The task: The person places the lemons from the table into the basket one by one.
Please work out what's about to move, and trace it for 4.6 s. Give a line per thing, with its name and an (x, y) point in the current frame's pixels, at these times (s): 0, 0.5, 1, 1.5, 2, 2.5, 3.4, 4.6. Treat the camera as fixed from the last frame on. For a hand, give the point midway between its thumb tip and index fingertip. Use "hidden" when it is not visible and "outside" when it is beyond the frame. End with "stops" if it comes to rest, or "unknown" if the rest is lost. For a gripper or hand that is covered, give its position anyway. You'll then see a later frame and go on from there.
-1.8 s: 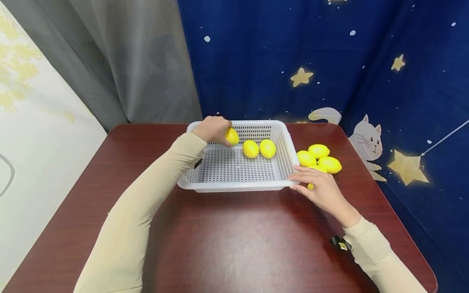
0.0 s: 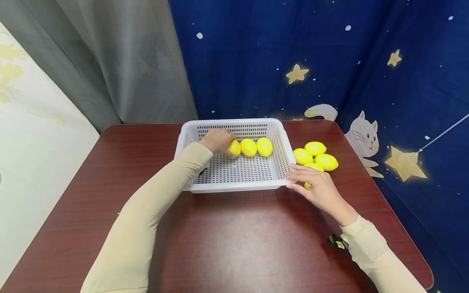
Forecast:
left hand: (230, 149) (229, 149) (228, 151) (228, 148) (223, 141) (214, 140) (193, 138) (174, 164)

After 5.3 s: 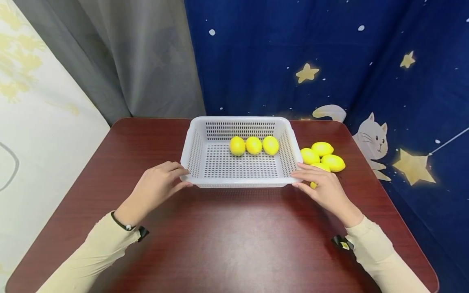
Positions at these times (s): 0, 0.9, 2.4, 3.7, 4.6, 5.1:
right hand: (289, 181) (290, 179) (322, 144) (319, 148) stops

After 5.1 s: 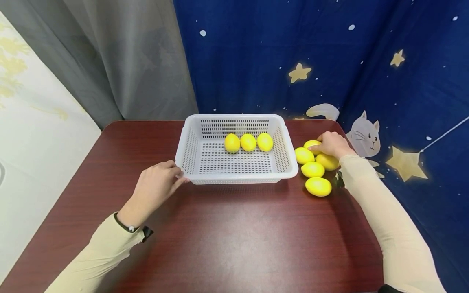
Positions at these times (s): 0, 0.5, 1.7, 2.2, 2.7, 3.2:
yellow lemon: (314, 146) (315, 145) (311, 123) (308, 123) (297, 118) (280, 115)
right hand: (310, 147) (310, 144) (304, 120) (301, 120) (291, 116) (275, 114)

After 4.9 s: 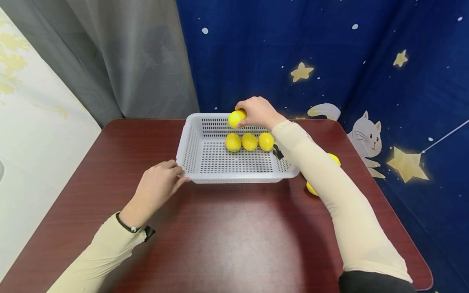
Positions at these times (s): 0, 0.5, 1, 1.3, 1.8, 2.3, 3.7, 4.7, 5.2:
yellow lemon: (237, 119) (230, 125) (224, 129) (220, 132) (216, 135) (215, 137) (215, 142) stops
right hand: (232, 119) (224, 125) (219, 131) (215, 134) (212, 136) (210, 137) (210, 142) (212, 140) (211, 127)

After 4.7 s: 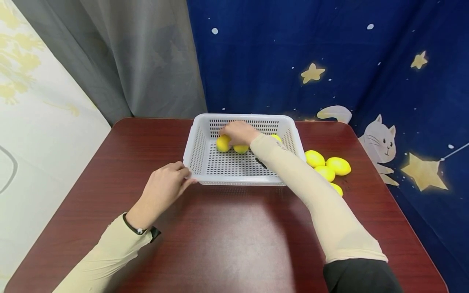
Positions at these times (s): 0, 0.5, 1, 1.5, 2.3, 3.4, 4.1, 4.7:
right hand: (220, 141) (219, 128) (228, 117) (240, 122) (281, 123) (311, 142) (309, 157) (307, 155)

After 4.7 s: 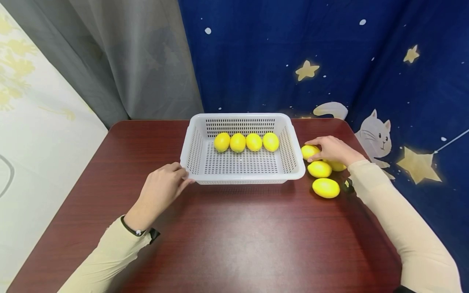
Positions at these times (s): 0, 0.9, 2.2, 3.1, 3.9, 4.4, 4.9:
yellow lemon: (311, 153) (311, 152) (314, 136) (302, 127) (283, 124) (271, 124) (257, 124)
right hand: (304, 152) (303, 150) (306, 133) (295, 126) (276, 123) (264, 125) (250, 124)

